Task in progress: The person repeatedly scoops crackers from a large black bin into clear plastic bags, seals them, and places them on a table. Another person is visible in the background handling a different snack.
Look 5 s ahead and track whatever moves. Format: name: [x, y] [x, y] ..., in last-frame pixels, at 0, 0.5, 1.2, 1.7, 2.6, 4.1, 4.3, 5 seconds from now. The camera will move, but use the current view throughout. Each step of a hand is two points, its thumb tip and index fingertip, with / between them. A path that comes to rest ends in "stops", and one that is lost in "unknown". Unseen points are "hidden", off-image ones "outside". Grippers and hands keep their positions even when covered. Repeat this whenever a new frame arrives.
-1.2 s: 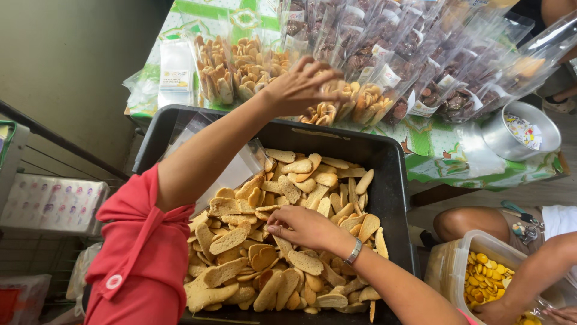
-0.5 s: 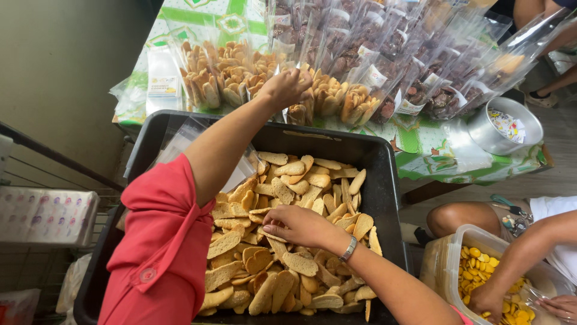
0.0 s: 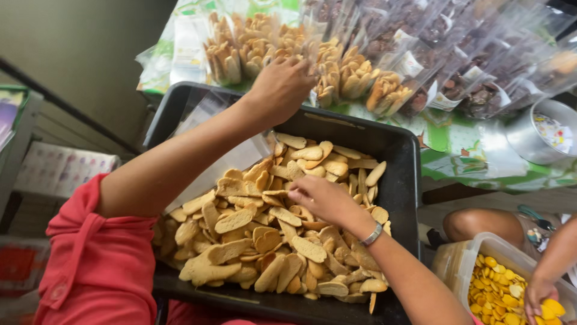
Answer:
clear bag filled with crackers: [325, 79] [303, 76] stops
empty clear plastic bag with label: hidden [216, 161] [260, 170] [281, 125] [268, 157] [269, 156] [270, 157] [276, 161]
left hand: [301, 92]/[306, 82] [222, 155]/[224, 119] [256, 154]/[277, 149] [289, 184]/[282, 162] [277, 180]/[279, 175] [273, 180]/[271, 180] [278, 193]/[277, 191] [265, 172]/[272, 160]
right hand: [290, 197]/[294, 192] [296, 180]/[300, 177] [301, 162]/[297, 145] [310, 164]/[305, 141] [282, 189]/[280, 164] [278, 193]/[270, 172] [280, 191]/[276, 176] [289, 189]/[282, 187]

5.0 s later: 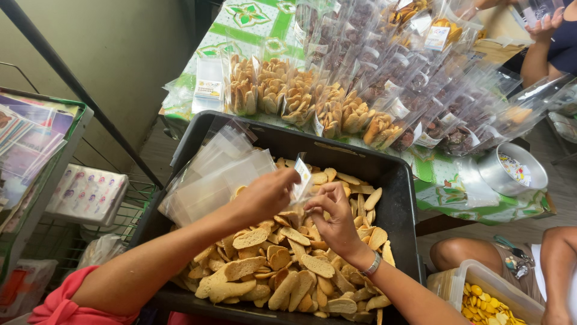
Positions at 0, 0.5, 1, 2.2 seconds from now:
empty clear plastic bag with label: [300, 183] [296, 178] [290, 186] [263, 215]
left hand: [289, 193]/[296, 182] [307, 212]/[316, 192] [309, 196]/[317, 166] [311, 221]/[305, 210]
right hand: [311, 208]/[306, 206] [313, 210]/[307, 181] [272, 259]/[259, 229] [323, 189]/[319, 193]

